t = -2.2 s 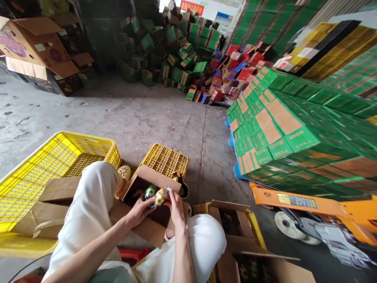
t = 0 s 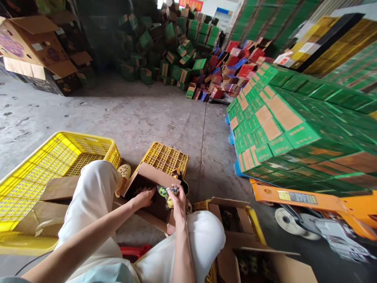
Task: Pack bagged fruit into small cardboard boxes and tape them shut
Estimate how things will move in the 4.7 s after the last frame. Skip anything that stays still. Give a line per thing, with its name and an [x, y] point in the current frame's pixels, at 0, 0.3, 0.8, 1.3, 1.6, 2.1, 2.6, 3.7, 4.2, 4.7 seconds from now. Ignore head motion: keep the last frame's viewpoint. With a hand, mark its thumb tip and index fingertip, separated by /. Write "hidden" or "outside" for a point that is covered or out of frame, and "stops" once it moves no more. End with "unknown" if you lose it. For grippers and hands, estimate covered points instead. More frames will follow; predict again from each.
yellow fruit in printed plastic bag: hidden hidden [156, 195] [157, 195] [159, 202] [162, 205] [162, 194] [161, 196] stops
left hand: [154, 194]/[155, 188] [157, 195]/[150, 193] [154, 193]/[149, 194] [152, 189]/[151, 191] [157, 194]/[155, 193] [162, 195]/[162, 197] [157, 189]/[156, 185] [155, 192]/[154, 190] [152, 191]/[152, 189] [157, 195]/[153, 187]
right hand: [170, 189]/[172, 186] [168, 190]/[170, 186] [169, 190]/[171, 185] [168, 192]/[165, 189] [165, 194]/[162, 194] [170, 195]/[168, 191] [162, 200]/[165, 190] [173, 193]/[172, 192] [167, 196]/[166, 189] [170, 197]/[169, 187]

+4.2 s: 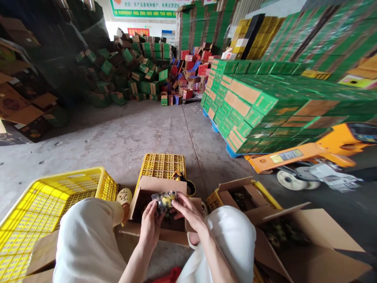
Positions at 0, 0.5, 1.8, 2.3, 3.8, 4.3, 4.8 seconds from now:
yellow fruit in printed plastic bag: [166, 201] [167, 204] [175, 212] hidden hidden hidden hidden
yellow fruit in printed plastic bag: hidden hidden hidden [166, 200] [166, 206] [169, 209] [167, 205]
left hand: [158, 201]/[157, 200] [163, 204]/[157, 198] [159, 204]/[159, 201] [164, 200]/[159, 195] [156, 194]/[162, 199] [165, 203]/[166, 201] [165, 206]/[158, 194]
right hand: [174, 199]/[171, 193] [177, 199]/[173, 190] [178, 196]/[177, 203] [170, 202]/[166, 200] [176, 196]/[175, 197] [178, 202]/[178, 204] [177, 196]/[176, 200]

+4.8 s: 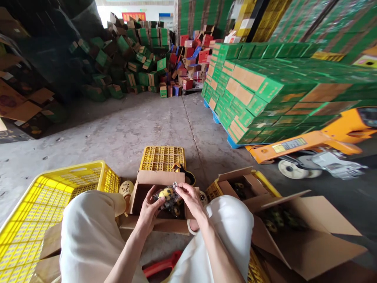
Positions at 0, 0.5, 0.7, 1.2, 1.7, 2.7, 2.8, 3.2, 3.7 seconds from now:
left hand: [164, 196]/[157, 185] [161, 194]/[161, 190] [159, 193]/[160, 190] [159, 189]/[164, 190] [163, 198]/[159, 187] [165, 198]/[160, 189] [166, 199]/[161, 188] [165, 198]/[163, 190] [160, 191]/[162, 192]
right hand: [176, 187]/[175, 190] [177, 185]/[175, 185] [178, 184]/[177, 186] [179, 185]/[177, 186] [175, 186]/[173, 181] [171, 191]/[171, 186] [171, 192]/[171, 187] [170, 194]/[170, 189] [174, 188]/[176, 192]

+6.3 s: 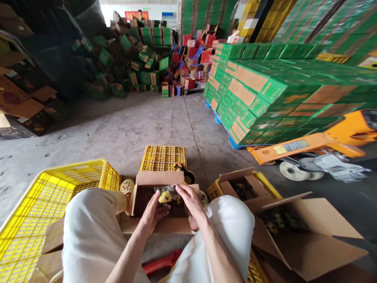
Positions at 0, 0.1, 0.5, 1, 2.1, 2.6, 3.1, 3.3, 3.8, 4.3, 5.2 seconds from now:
yellow fruit in printed plastic bag: [166, 196] [165, 196] [152, 192] [148, 194] hidden hidden hidden hidden hidden hidden hidden
left hand: [161, 190]/[164, 193] [162, 191]/[164, 193] [151, 191]/[149, 190] [151, 195]/[148, 194] [162, 195]/[161, 197] [168, 199]/[167, 197] [164, 195]/[162, 195] [163, 195]/[161, 196] [163, 197]/[162, 196] [161, 193]/[161, 198] [159, 192]/[163, 198]
right hand: [177, 185]/[174, 191] [176, 186]/[172, 189] [171, 197]/[168, 202] unknown

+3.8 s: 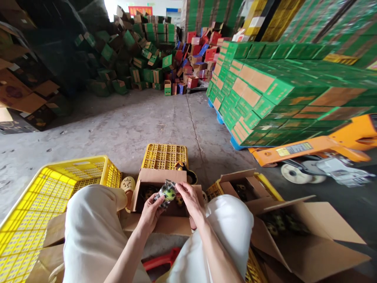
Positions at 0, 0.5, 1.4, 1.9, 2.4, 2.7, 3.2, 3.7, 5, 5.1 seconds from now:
left hand: [165, 196]/[163, 195] [162, 192]/[162, 196] [161, 191]/[165, 197] [156, 189]/[160, 195] unknown
right hand: [176, 184]/[176, 187] [170, 189]/[169, 185] [173, 184]/[175, 194] [173, 201]/[171, 198] [176, 188]/[174, 194] [178, 182]/[175, 186] [178, 180]/[174, 185] [172, 186]/[167, 188] [172, 186]/[169, 186] [170, 189]/[168, 184]

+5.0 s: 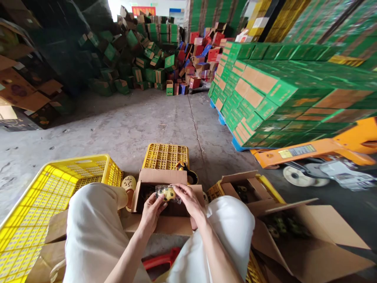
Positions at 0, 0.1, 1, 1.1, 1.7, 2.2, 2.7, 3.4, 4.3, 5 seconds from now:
left hand: [164, 194]/[163, 192] [164, 194]/[163, 193] [171, 201]/[170, 192] [171, 200]/[170, 193] [161, 192]/[160, 189] [162, 193]/[160, 197] [160, 191]/[161, 190] [157, 190]/[161, 192] [164, 195]/[165, 191] [163, 193]/[167, 195]
right hand: [173, 186]/[170, 185] [171, 188]/[169, 184] [177, 186]/[174, 186] [176, 186]/[174, 187] [168, 193]/[165, 190] [173, 184]/[167, 189] [172, 184]/[166, 192] [175, 182]/[168, 182] [174, 184]/[170, 187] [173, 186]/[170, 190]

